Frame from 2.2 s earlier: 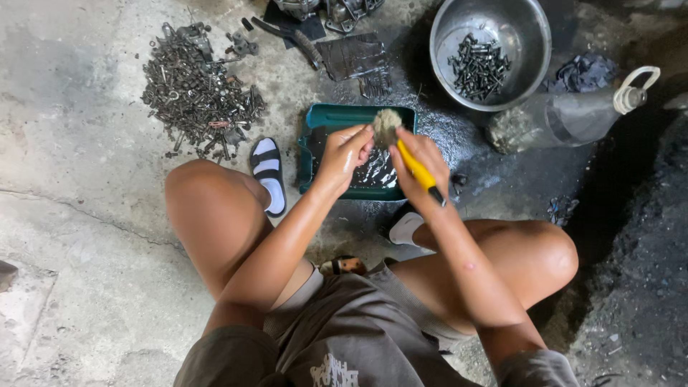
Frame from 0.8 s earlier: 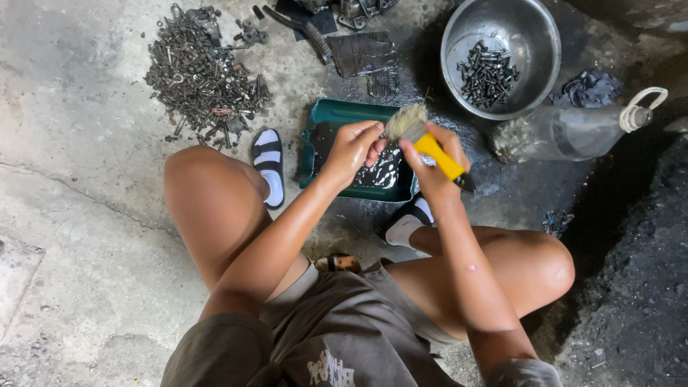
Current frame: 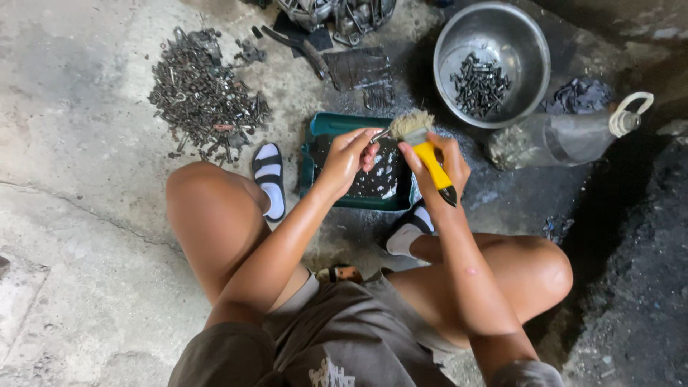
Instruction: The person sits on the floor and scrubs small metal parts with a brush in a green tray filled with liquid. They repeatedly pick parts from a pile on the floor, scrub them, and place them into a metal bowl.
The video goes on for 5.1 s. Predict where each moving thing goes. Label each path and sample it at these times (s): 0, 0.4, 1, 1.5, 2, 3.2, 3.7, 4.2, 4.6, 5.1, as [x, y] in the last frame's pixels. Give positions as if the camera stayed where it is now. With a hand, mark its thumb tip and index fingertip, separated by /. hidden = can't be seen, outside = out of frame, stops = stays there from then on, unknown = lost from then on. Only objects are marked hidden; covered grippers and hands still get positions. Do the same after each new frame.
yellow-handled paintbrush: [426, 156] [430, 151] [413, 164] [416, 159] [511, 151] [508, 155] [441, 158] [443, 156] [429, 153] [421, 154]
small cylindrical metal parts: [380, 135] [377, 136] [366, 147] [369, 149] hidden hidden [381, 145] [387, 135] [391, 135] [392, 136]
left hand: [370, 133]/[384, 133] [366, 136]/[379, 136] [367, 143]/[377, 141] [368, 144]/[376, 148] [373, 162]/[370, 166] [364, 168]/[366, 154] [374, 149]/[383, 141] [382, 133]/[393, 134] [381, 133]/[391, 133] [382, 129]/[383, 133]
right hand: [398, 152]/[429, 139] [404, 143]/[432, 134] [392, 159]/[419, 143] [394, 153]/[420, 139] [487, 135]/[517, 133] [481, 146]/[508, 144] [419, 153]/[440, 140] [421, 149]/[446, 136] [413, 143]/[415, 124] [401, 142]/[405, 130]

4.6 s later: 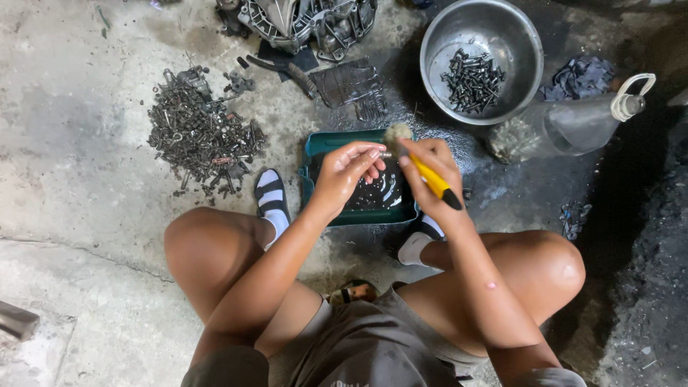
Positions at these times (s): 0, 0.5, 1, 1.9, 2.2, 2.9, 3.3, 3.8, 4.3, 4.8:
yellow-handled paintbrush: [423, 169] [415, 171] [423, 170] [437, 182] [463, 172] [452, 157] [438, 159] [450, 167] [433, 196] [436, 191]
small cylindrical metal parts: [383, 154] [384, 156] [391, 161] [375, 163] [380, 155] [373, 156] [376, 148] [381, 151] [394, 168] [395, 165]
left hand: [372, 153]/[383, 152] [373, 150]/[375, 152] [369, 154]/[376, 166] [373, 157]/[382, 152] [376, 155]/[378, 156] [368, 147]/[372, 156] [366, 147]/[374, 146] [377, 158]/[379, 145] [390, 181]/[389, 164] [383, 170]/[388, 161]
right hand: [405, 161]/[404, 142] [393, 162]/[395, 150] [403, 162]/[402, 151] [418, 163]/[421, 152] [438, 157]/[444, 145] [433, 146]/[436, 134] [422, 151]/[426, 138] [444, 146]/[428, 148] [402, 171]/[402, 159] [402, 164]/[403, 161]

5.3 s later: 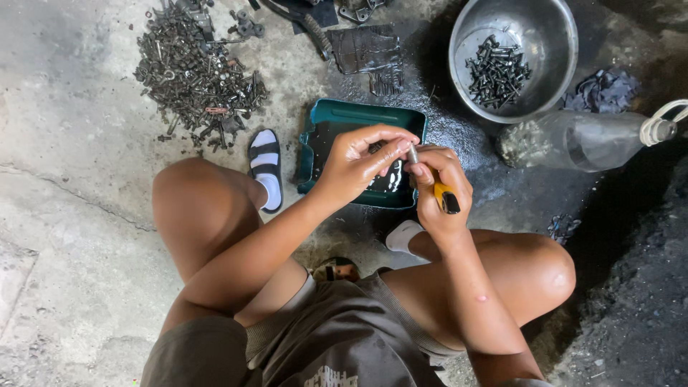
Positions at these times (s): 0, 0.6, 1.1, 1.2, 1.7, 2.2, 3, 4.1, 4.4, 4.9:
yellow-handled paintbrush: [442, 193] [443, 187] [438, 198] [437, 198] [439, 199] [443, 197] [485, 173] [414, 149] [394, 154] [389, 169]
left hand: [402, 146]/[412, 143] [402, 145]/[416, 142] [400, 148]/[418, 143] [402, 149]/[420, 143] [405, 150]/[419, 136] [408, 164]/[417, 153] [380, 147]/[374, 150] [365, 103]/[374, 101] [353, 102]/[361, 95] [365, 106]/[376, 104]
right hand: [413, 162]/[415, 160] [419, 158]/[423, 151] [409, 165]/[423, 156] [408, 166]/[424, 159] [410, 167]/[425, 161] [415, 166]/[429, 160] [458, 146]/[470, 143] [402, 134]/[408, 146] [386, 138]/[389, 141] [385, 159]/[385, 162]

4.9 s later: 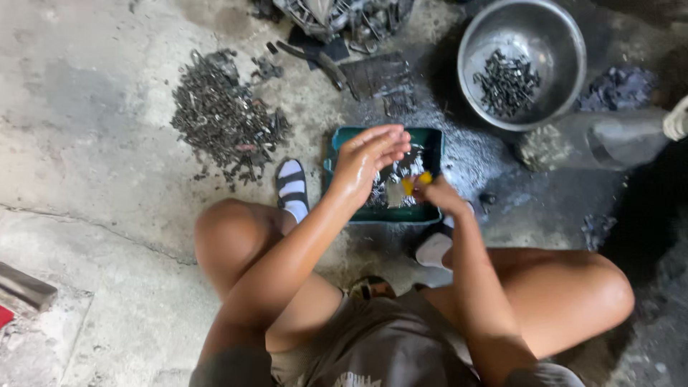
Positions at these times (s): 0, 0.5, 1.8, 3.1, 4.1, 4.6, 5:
yellow-handled paintbrush: [413, 186] [483, 149] [492, 155] [498, 165] [495, 159] [486, 162] [481, 160]
left hand: [388, 133]/[398, 129] [392, 139]/[402, 131] [406, 130]/[414, 143] [424, 137]/[419, 160] [419, 139]/[414, 159] [421, 142]/[422, 159] [423, 144]/[422, 159]
right hand: [408, 177]/[407, 180] [498, 142]/[484, 136] [491, 150]/[493, 143] [499, 147]/[498, 157] [497, 145]/[496, 153] [486, 154]/[488, 152] [476, 161]/[483, 155]

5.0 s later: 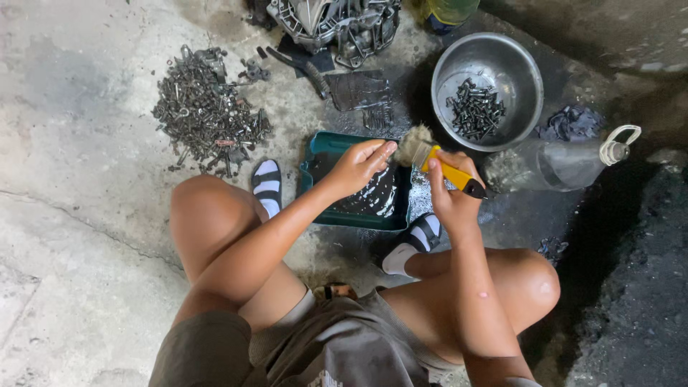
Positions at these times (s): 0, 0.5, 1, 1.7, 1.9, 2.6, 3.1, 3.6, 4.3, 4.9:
yellow-handled paintbrush: [441, 163] [448, 163] [458, 165] [462, 167] [449, 166] [445, 167] [454, 171] [437, 172] [437, 174] [457, 170]
right hand: [437, 164]/[443, 160] [444, 163]/[449, 158] [456, 160]/[459, 155] [457, 167]/[463, 161] [448, 167]/[456, 159] [446, 167]/[454, 165] [450, 172]/[458, 166] [441, 170]/[448, 164] [440, 170]/[448, 163] [453, 171]/[459, 167]

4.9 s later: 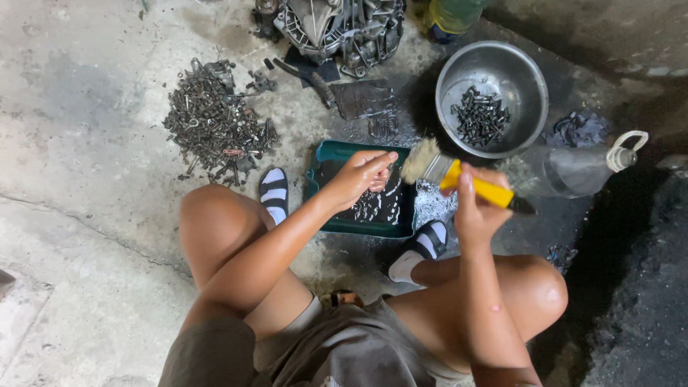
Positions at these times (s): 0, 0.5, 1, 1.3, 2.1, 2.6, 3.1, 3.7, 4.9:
yellow-handled paintbrush: [462, 177] [442, 184] [458, 176] [461, 167] [467, 177] [453, 180] [419, 200] [404, 199] [399, 215]
small cylindrical metal parts: hidden hidden [390, 170] [386, 162] [389, 155] [389, 163] hidden hidden hidden
left hand: [391, 156]/[386, 172] [391, 156]/[388, 171] [389, 160]/[384, 176] [385, 156]/[381, 166] [380, 153]/[386, 149] [383, 162]/[384, 159] [362, 184]/[356, 179] [447, 98]/[439, 94] [227, 125]/[218, 117]
right hand: [458, 178]/[464, 174] [440, 186]/[450, 177] [451, 180]/[459, 176] [458, 168]/[466, 163] [468, 173]/[471, 170] [446, 180]/[455, 175] [413, 204]/[421, 198] [400, 206]/[405, 198] [399, 222]/[394, 212]

